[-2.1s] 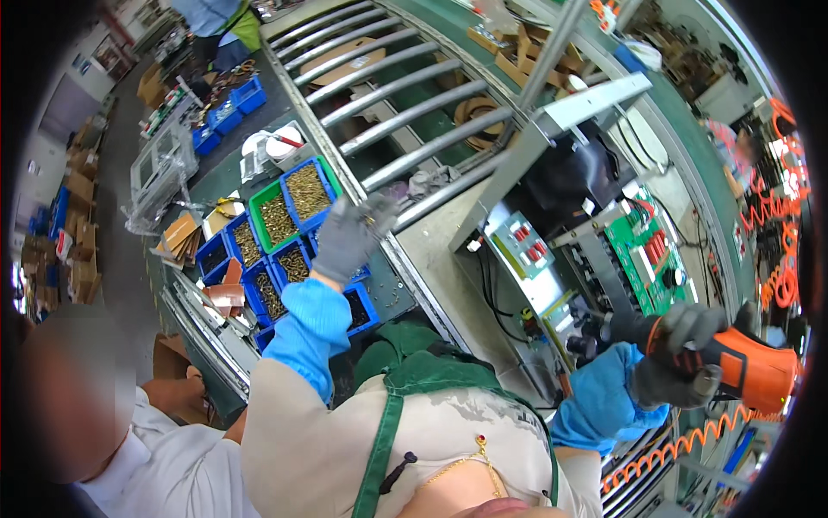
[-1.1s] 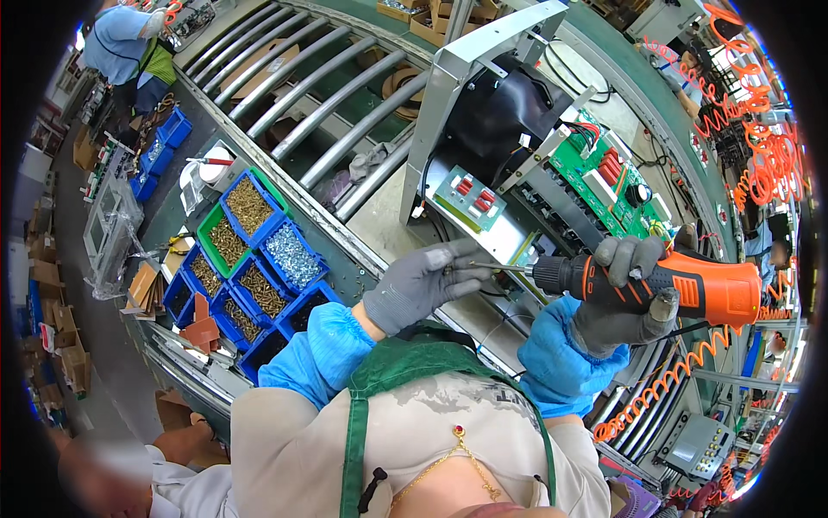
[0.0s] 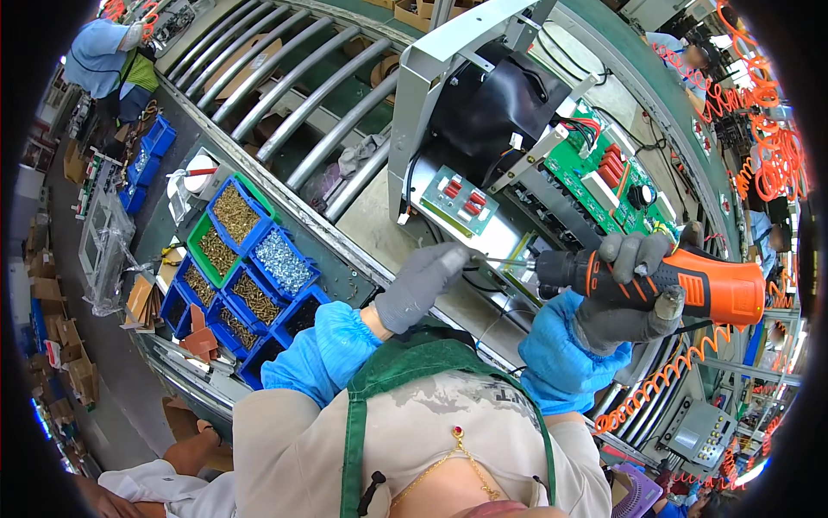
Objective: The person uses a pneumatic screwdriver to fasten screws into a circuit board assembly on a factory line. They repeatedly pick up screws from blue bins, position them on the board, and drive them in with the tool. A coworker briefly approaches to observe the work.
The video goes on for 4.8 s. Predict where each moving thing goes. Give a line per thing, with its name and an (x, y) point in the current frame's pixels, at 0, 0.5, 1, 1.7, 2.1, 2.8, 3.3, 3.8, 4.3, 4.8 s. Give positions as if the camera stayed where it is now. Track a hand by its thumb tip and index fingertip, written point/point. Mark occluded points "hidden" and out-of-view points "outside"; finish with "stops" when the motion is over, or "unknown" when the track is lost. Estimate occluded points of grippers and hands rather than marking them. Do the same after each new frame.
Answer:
orange and black power screwdriver: (664, 282) (665, 242) (656, 228) (675, 243) (696, 302) (694, 293) (651, 212) (634, 193) (615, 150) (608, 145)
left hand: (460, 253)/(472, 260) (490, 228)/(464, 203) (486, 218)/(467, 204) (491, 222)/(465, 209) (497, 234)/(467, 208) (474, 222)/(452, 203) (480, 225)/(463, 205) (481, 227)/(464, 202) (481, 226)/(463, 201) (479, 227)/(464, 207)
right hand: (678, 299)/(692, 216) (657, 238)/(691, 183) (642, 218)/(678, 167) (664, 245)/(649, 213) (694, 322)/(704, 245) (687, 300)/(677, 260) (612, 193)/(653, 147) (593, 174)/(634, 134) (554, 143)/(562, 137) (536, 156)/(542, 147)

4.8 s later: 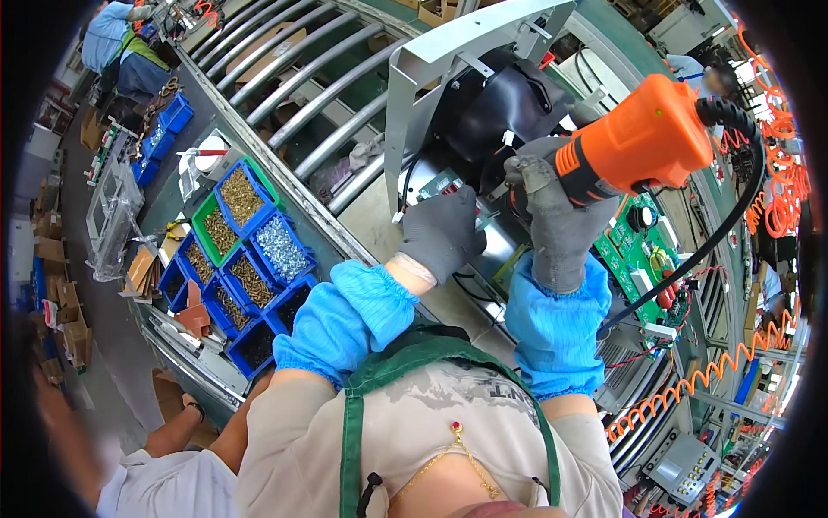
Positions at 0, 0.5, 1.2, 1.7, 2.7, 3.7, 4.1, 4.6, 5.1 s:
orange and black power screwdriver: (605, 158) (599, 154) (586, 142) (599, 144) (670, 246) (659, 224) (670, 229) (670, 233) (665, 234)
left hand: (474, 232)/(461, 211) (479, 231)/(463, 209) (118, 108)/(133, 95) (349, 204)/(375, 198) (389, 206)/(444, 186) (424, 216)/(442, 202) (430, 220)/(446, 211) (430, 215)/(458, 215) (435, 210)/(458, 221)
right hand: (529, 163)/(537, 155) (526, 156)/(540, 150) (526, 147)/(538, 145) (542, 151)/(575, 128) (709, 276)/(706, 143) (684, 236)/(678, 130) (686, 238)/(682, 139) (690, 247)/(683, 149) (684, 245)/(666, 151)

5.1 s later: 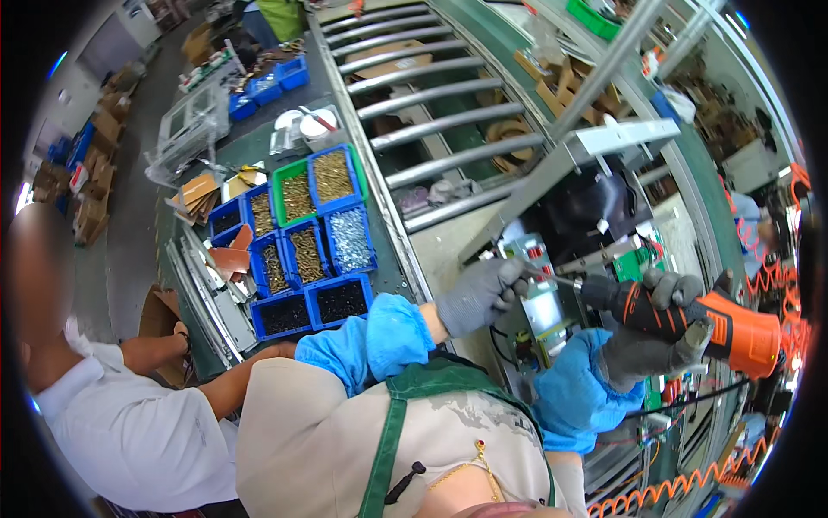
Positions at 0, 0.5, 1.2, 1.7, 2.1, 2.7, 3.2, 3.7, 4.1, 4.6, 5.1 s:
orange and black power screwdriver: (688, 320) (688, 320) (678, 297) (652, 241) (643, 232) (638, 227) (630, 187) (632, 189) (647, 250) (639, 256) (640, 252)
left hand: (515, 258)/(527, 274) (511, 259)/(514, 283) (514, 253)/(516, 260) (510, 265)/(507, 241) (508, 266)/(505, 246) (509, 268)/(503, 249) (510, 267)/(502, 254) (508, 266)/(504, 252) (449, 222)/(498, 239) (464, 273)/(490, 250) (482, 260)/(497, 262)
right hand: (701, 327)/(704, 261) (707, 329)/(727, 266) (703, 298)/(686, 259) (629, 215)/(676, 191) (616, 207)/(665, 182) (608, 203)/(654, 180) (592, 166)/(615, 163) (585, 176)/(610, 164) (662, 250)/(668, 186) (662, 255)/(632, 232) (652, 241)/(639, 214)

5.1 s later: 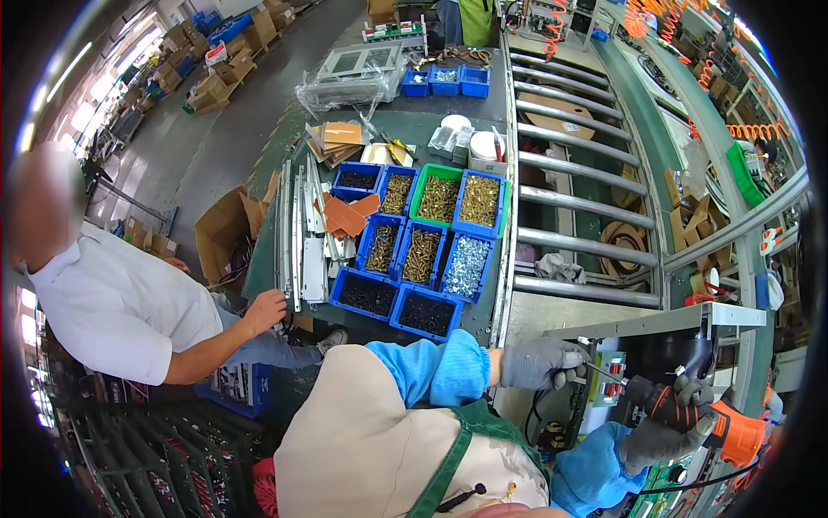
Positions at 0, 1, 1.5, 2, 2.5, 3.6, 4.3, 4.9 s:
orange and black power screwdriver: (696, 416) (683, 411) (690, 447) (702, 410) (696, 404) (702, 389) stops
left hand: (580, 357)/(588, 365) (576, 348)/(582, 353) (582, 366)/(587, 374) (587, 368)/(597, 350) (593, 360)/(600, 350) (592, 362)/(598, 349) (586, 349)/(590, 325) (584, 360)/(593, 338)
right hand: (709, 412)/(711, 387) (707, 427)/(695, 409) (698, 459)/(692, 428) (703, 394)/(729, 373) (690, 380)/(724, 367) (685, 352)/(710, 347) (692, 367)/(715, 361) (694, 383)/(707, 361)

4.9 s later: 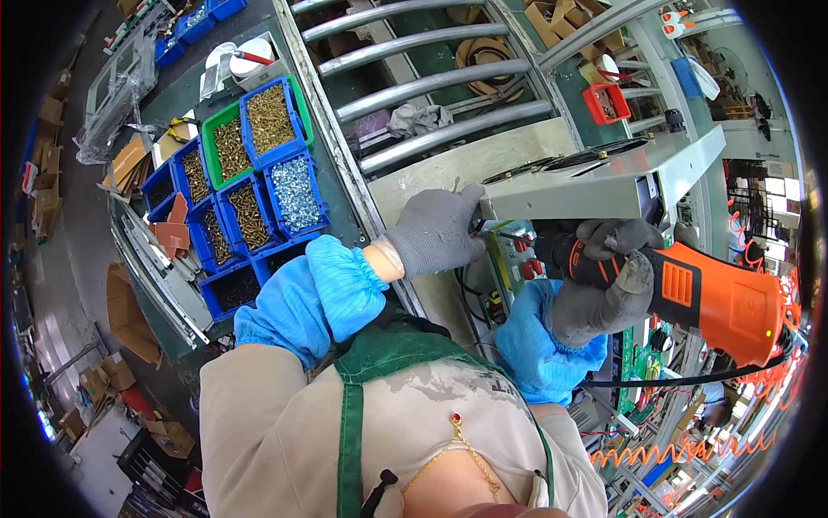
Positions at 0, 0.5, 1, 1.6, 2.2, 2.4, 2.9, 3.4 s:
orange and black power screwdriver: (669, 281) (661, 311) (665, 320) (662, 318) (664, 394) (659, 406) (656, 419) (651, 425)
left hand: (476, 238)/(474, 204) (483, 244)/(488, 209) (487, 244)/(491, 215) (489, 255)/(495, 216) (479, 238)/(535, 273) (503, 272)/(542, 285) (507, 323)/(511, 311) (510, 334)/(512, 318)
right hand: (649, 270)/(659, 218) (608, 295)/(625, 258) (646, 309)/(639, 286) (604, 330)/(640, 271) (671, 423)/(716, 350) (669, 428)/(696, 375) (671, 443)/(694, 392) (660, 447)/(677, 400)

